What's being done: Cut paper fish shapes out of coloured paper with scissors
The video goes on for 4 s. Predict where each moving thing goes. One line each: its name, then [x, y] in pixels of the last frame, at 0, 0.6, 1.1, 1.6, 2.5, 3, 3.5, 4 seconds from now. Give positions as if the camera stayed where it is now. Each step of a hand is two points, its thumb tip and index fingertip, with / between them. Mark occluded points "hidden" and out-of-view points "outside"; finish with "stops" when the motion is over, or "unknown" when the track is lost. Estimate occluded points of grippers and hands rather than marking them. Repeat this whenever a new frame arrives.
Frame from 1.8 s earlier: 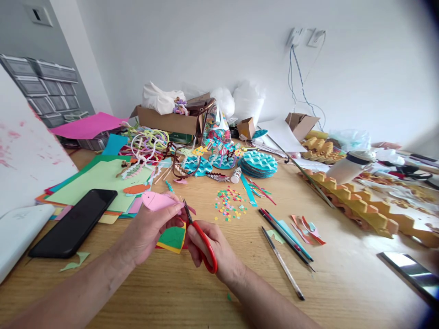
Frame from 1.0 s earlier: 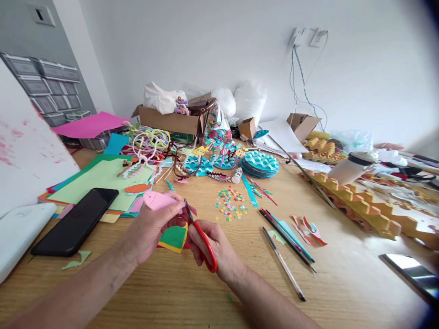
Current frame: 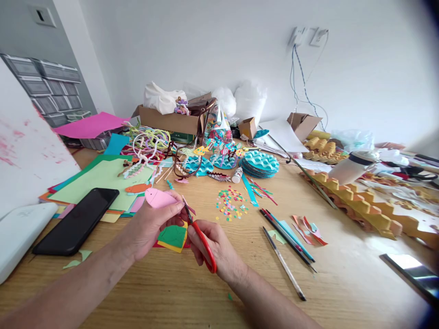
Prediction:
red-handled scissors: [195, 227] [195, 228] [194, 229] [194, 229] [193, 229] [201, 221] [209, 216] [201, 221]
pink paper fish: [160, 198] [160, 198] [160, 197] [160, 198] [160, 196] [160, 198] [175, 213] [168, 203]
left hand: [188, 204]/[185, 207] [186, 204]/[183, 206] [184, 205]/[184, 208] [185, 206]/[184, 210] [181, 207]/[182, 210] [182, 204]/[180, 202] [194, 216]/[186, 221] [180, 205]/[184, 208]
right hand: [184, 223]/[192, 246] [184, 225]/[192, 247] [183, 229]/[191, 248] [184, 229]/[192, 247] [182, 228]/[191, 248] [193, 217]/[196, 236] [188, 216]/[199, 217] [201, 226]/[204, 231]

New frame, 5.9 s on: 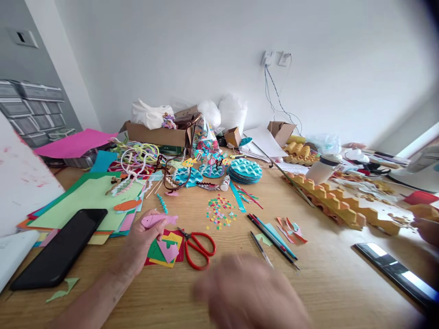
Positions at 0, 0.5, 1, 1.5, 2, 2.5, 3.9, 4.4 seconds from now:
red-handled scissors: [192, 242] [192, 242] [192, 242] [192, 242] [192, 242] [192, 242] [188, 245] [213, 221]
pink paper fish: [157, 220] [170, 229] [179, 229] [155, 224] [148, 224] [144, 223] [164, 229] [173, 240]
pink paper offcut: [169, 250] [169, 250] [169, 250] [169, 250] [164, 248] [159, 249] [284, 235] [284, 235]
left hand: [169, 220]/[163, 227] [173, 227]/[171, 235] [172, 226]/[173, 233] [163, 217]/[161, 220] [156, 218]/[155, 214] [154, 217]/[149, 217] [170, 222]/[169, 220] [181, 231]/[173, 240]

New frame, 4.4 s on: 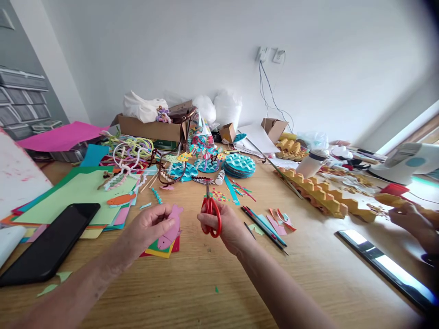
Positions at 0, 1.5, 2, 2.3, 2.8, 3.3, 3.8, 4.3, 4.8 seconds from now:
red-handled scissors: [209, 208] [205, 212] [205, 213] [201, 218] [200, 219] [186, 236] stops
pink paper fish: [169, 229] [173, 216] [174, 218] [165, 223] [160, 215] [143, 215] stops
left hand: [178, 220]/[169, 230] [175, 218]/[176, 221] [178, 220]/[179, 221] [190, 220]/[184, 227] [187, 216]/[182, 224] [171, 212]/[168, 217] stops
right hand: [197, 214]/[204, 214] [188, 219]/[197, 214] [187, 220]/[196, 215] [183, 224]/[192, 218] [184, 222]/[192, 221] [171, 235]/[180, 251] [171, 236]/[181, 251] stops

